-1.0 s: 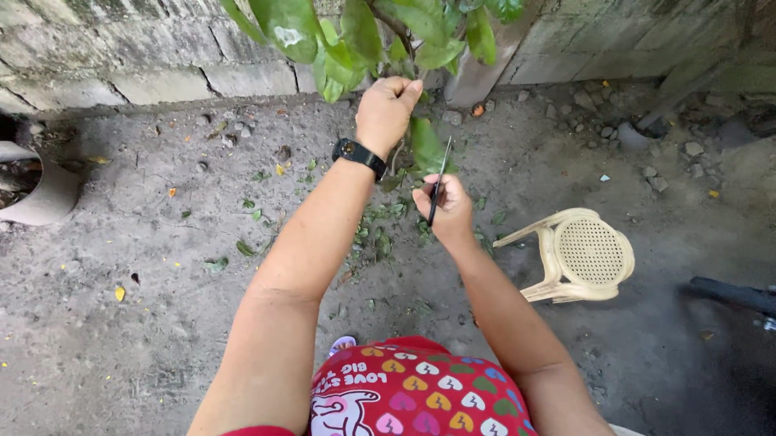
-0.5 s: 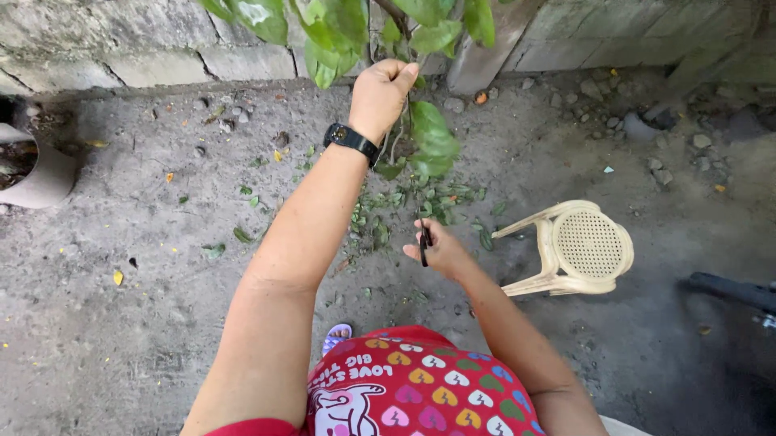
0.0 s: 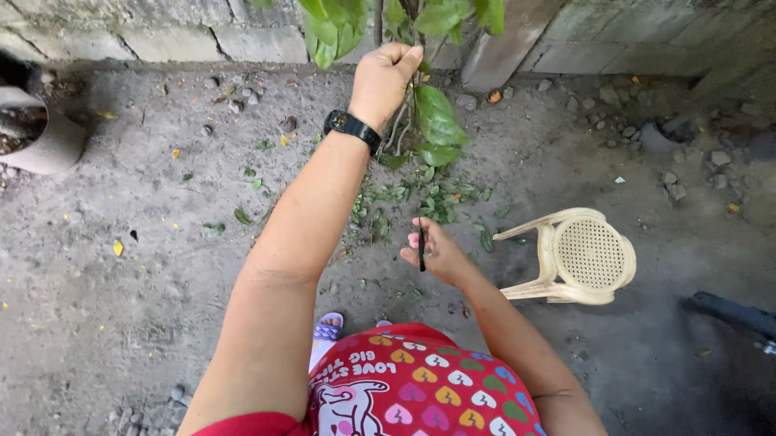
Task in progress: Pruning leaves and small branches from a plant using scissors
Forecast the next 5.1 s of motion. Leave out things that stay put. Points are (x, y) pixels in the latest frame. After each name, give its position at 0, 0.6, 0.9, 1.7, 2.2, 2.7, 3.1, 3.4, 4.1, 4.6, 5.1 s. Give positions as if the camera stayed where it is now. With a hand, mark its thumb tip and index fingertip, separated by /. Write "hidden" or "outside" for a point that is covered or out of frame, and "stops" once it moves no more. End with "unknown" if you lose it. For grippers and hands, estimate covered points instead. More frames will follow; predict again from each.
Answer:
black-handled scissors: (421, 240) (409, 245) (403, 238) (392, 196) (385, 185) (384, 196) (393, 192) (389, 184) (390, 182) stops
leafy plant branch: (415, 82) (409, 78) (399, 75) (393, 68) (392, 70) (389, 69) stops
left hand: (419, 48)/(397, 74) (411, 43)/(394, 70) (404, 45)/(390, 69) (398, 37)/(376, 60) (398, 40)/(376, 64) (396, 40)/(374, 62) (394, 41)/(372, 63) (395, 43)/(378, 66) (396, 44)/(375, 66) stops
right hand: (403, 250)/(412, 222) (398, 256)/(395, 233) (390, 249)/(394, 225) (381, 207)/(393, 183) (375, 195)/(385, 172) (374, 205)/(381, 187) (381, 200)/(386, 181) (378, 193)/(384, 174) (380, 196)/(388, 178) (378, 193)/(386, 174) (378, 187)/(385, 170)

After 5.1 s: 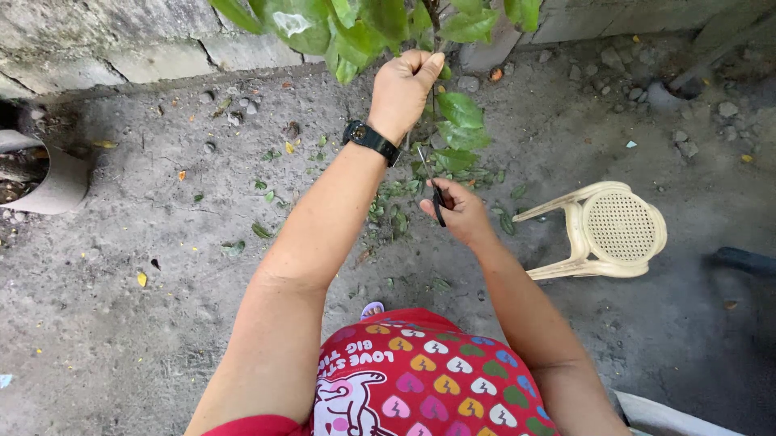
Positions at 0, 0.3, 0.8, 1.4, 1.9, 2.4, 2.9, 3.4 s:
black-handled scissors: (434, 190) (435, 191) (443, 203) (427, 195) (427, 195) (447, 215) (440, 186) (436, 179)
right hand: (424, 203)/(427, 182) (427, 205)/(430, 183) (435, 215)/(436, 195) (418, 206)/(416, 189) (418, 208)/(419, 192) (436, 226)/(437, 204) (429, 197)/(434, 175) (425, 190)/(433, 169)

